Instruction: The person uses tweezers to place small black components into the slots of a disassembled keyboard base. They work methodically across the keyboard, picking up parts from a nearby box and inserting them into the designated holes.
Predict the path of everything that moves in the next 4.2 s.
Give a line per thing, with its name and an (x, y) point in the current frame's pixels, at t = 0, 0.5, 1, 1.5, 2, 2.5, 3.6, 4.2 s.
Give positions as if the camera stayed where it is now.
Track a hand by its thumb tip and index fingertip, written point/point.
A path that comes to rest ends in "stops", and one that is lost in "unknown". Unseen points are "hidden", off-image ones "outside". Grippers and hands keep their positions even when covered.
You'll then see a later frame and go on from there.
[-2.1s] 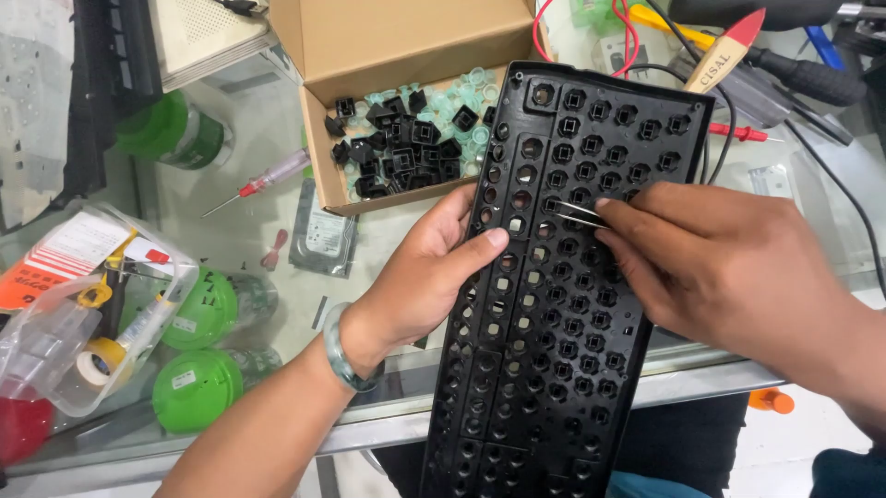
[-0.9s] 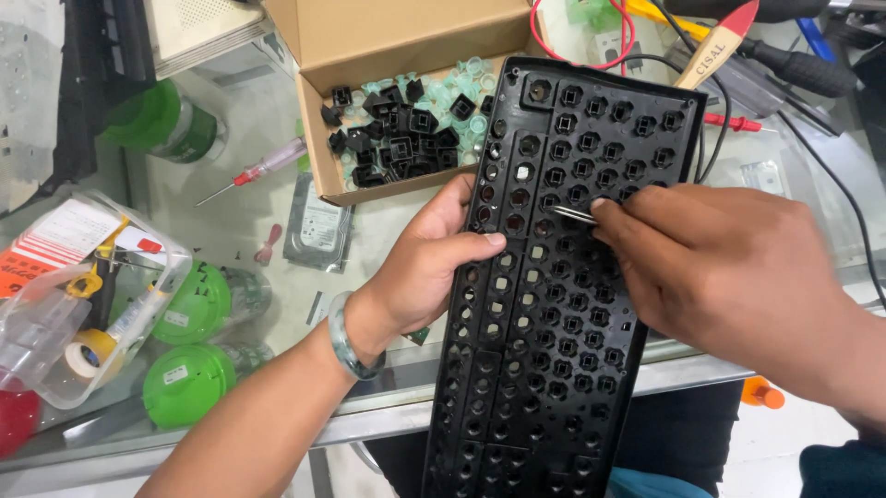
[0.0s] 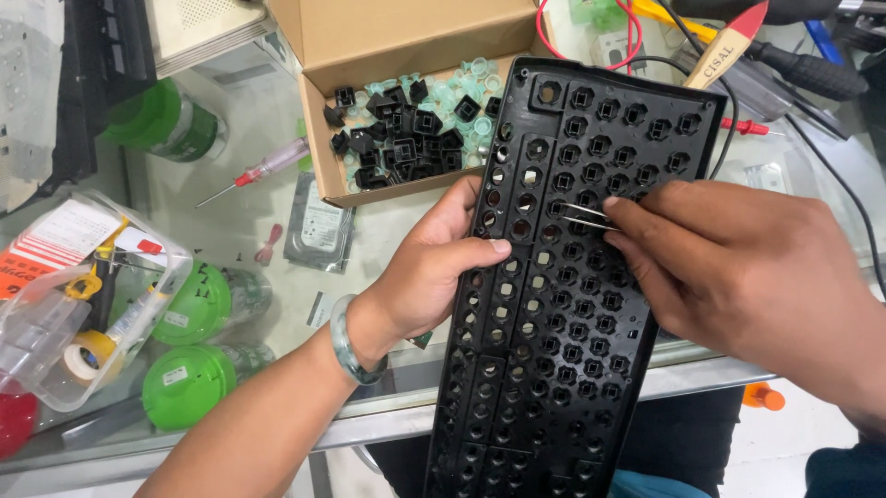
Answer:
metal tweezers: (595, 219) (597, 218) (596, 220) (599, 218) (596, 216) (585, 218) (634, 163) (637, 172)
left hand: (504, 246)/(512, 193) (504, 246)/(512, 192) (506, 245)/(514, 190) (507, 246)/(515, 193) (507, 246)/(515, 192) (506, 244)/(514, 188) (433, 211)/(413, 146) (420, 171)/(377, 108)
right hand: (623, 237)/(615, 208) (626, 244)/(617, 209) (634, 241)/(616, 215) (624, 241)/(617, 209) (631, 235)/(614, 205) (645, 234)/(614, 215) (642, 173)/(641, 150) (639, 182)/(640, 157)

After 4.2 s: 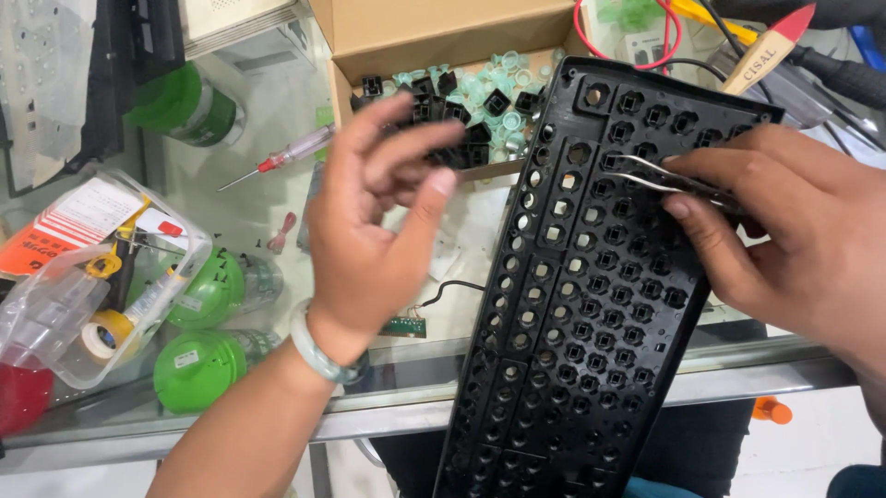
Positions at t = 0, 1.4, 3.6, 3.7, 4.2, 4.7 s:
black keyboard frame: (587, 288) (305, 255) (473, 255) (513, 265) (557, 301) (559, 306)
metal tweezers: (671, 180) hidden hidden hidden (642, 226) (624, 238)
left hand: (448, 169)/(409, 102) (190, 122)/(238, 55) (384, 164)/(401, 144) (417, 176)/(432, 146) (511, 242)/(511, 202) (515, 253)/(531, 180)
right hand: (673, 191)/(676, 165) (717, 156)/(727, 114) outside outside/(877, 67) (659, 236)/(659, 209) (642, 255)/(636, 226)

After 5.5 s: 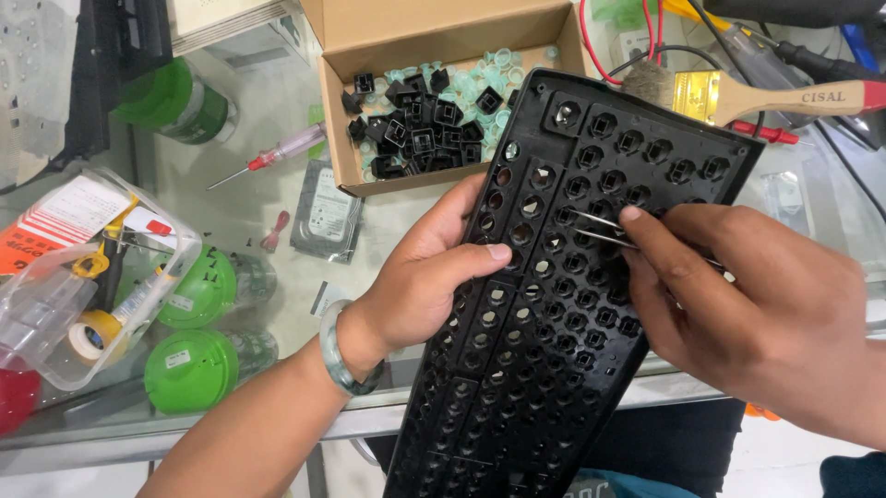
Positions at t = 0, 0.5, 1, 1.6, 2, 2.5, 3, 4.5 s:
metal tweezers: (613, 232) (614, 230) (614, 231) (641, 226) (678, 178) (668, 191) (653, 213) (623, 214)
black keycap: hidden hidden hidden hidden (465, 163) (427, 141) hidden hidden
left hand: (504, 250)/(521, 176) (503, 259)/(531, 188) (503, 266)/(542, 194) (530, 242)/(552, 234) (458, 186)/(463, 143) (435, 155)/(421, 95) (524, 234)/(528, 213) (525, 236)/(547, 174)
right hand: (644, 247)/(629, 219) (640, 250)/(630, 220) (639, 251)/(634, 231) (672, 251)/(660, 208) (696, 193)/(701, 162) (681, 200)/(688, 168) (675, 229)/(676, 199) (667, 238)/(643, 214)

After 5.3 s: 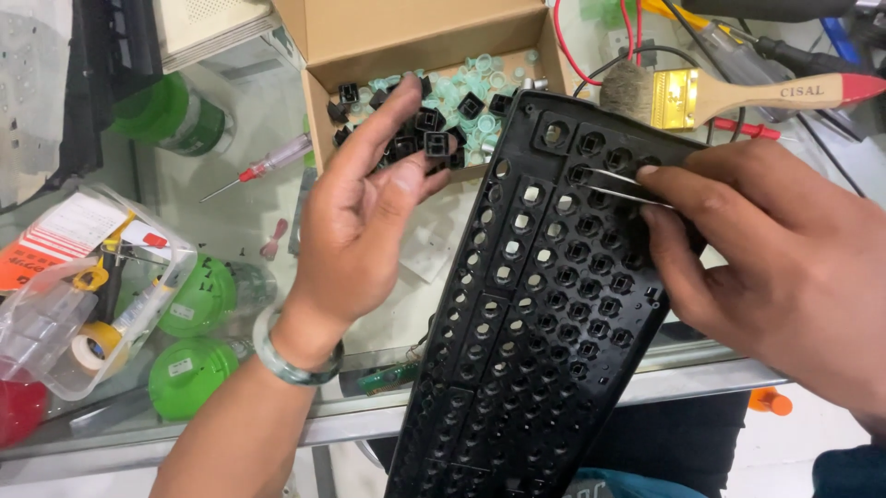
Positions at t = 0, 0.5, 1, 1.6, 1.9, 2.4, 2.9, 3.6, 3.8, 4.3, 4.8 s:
black keyboard frame: (543, 304) (540, 307) (540, 313) (539, 312) (543, 315) (541, 314) (539, 317) (528, 324) stops
metal tweezers: (634, 188) (626, 189) (622, 190) (619, 191) (610, 194) (657, 172) (639, 174) (624, 183) (623, 183) (619, 192) (615, 190)
left hand: (412, 171)/(411, 94) (440, 181)/(418, 88) (513, 224)/(504, 134) (501, 233)/(520, 158) (506, 242)/(521, 166) (455, 181)/(472, 106) (515, 222)/(486, 113) (470, 271)/(511, 174) (472, 263)/(507, 142) (477, 267)/(521, 146) (484, 266)/(519, 150)
right hand: (655, 205)/(649, 172) (652, 205)/(642, 176) (651, 206)/(641, 180) (650, 214)/(638, 176) (653, 214)/(627, 191) (681, 188)/(680, 154) (662, 189)/(660, 156) (662, 205)/(650, 171) (648, 196)/(640, 169) (645, 215)/(642, 169) (642, 212)/(636, 169)

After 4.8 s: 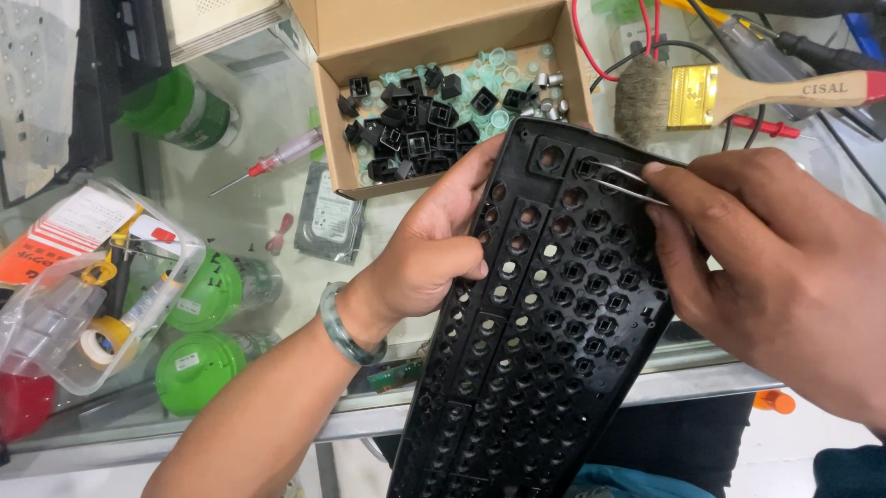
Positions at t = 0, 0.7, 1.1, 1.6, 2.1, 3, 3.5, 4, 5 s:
black keyboard frame: (537, 318) (538, 320) (535, 319) (544, 322) (544, 326) (575, 274) (472, 313) (498, 316) (480, 298)
metal tweezers: (633, 184) (628, 182) (617, 174) (651, 186) (674, 172) hidden hidden hidden hidden
left hand: (496, 260)/(533, 142) (491, 261)/(537, 144) (498, 258)/(537, 142) (438, 171)/(464, 87) (456, 241)/(465, 182) (434, 318)/(408, 322) (398, 286)/(435, 266) (414, 298)/(453, 200) (119, 286)/(349, 167)
right hand: (659, 206)/(655, 162) (661, 205)/(653, 163) (675, 195)/(639, 174) (671, 194)/(666, 157) (656, 185)/(675, 127) outside unknown

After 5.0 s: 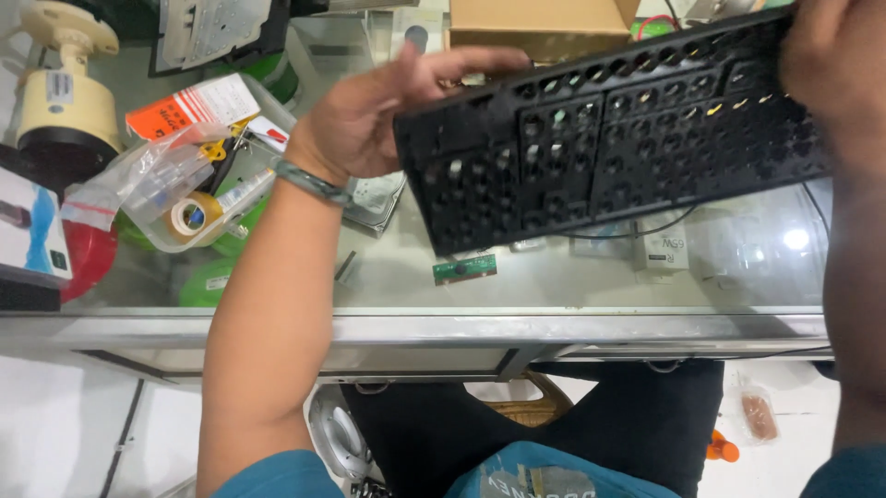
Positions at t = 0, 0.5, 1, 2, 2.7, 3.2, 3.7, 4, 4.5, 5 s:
black keyboard frame: (630, 136) (664, 78) (664, 54) (588, 27) (590, 27) (646, 45) (712, 128) (721, 141) (695, 170) (705, 176)
metal tweezers: hidden hidden hidden hidden hidden hidden (789, 117) (642, 176) (664, 147) (580, 190)
left hand: (418, 59)/(524, 63) (502, 84)/(510, 66) (438, 14)/outside outside outside (456, 38)/(479, 29) (525, 120)/(530, 100) (536, 142)/(544, 117) (544, 125)/(515, 159) (550, 148)/(488, 164)

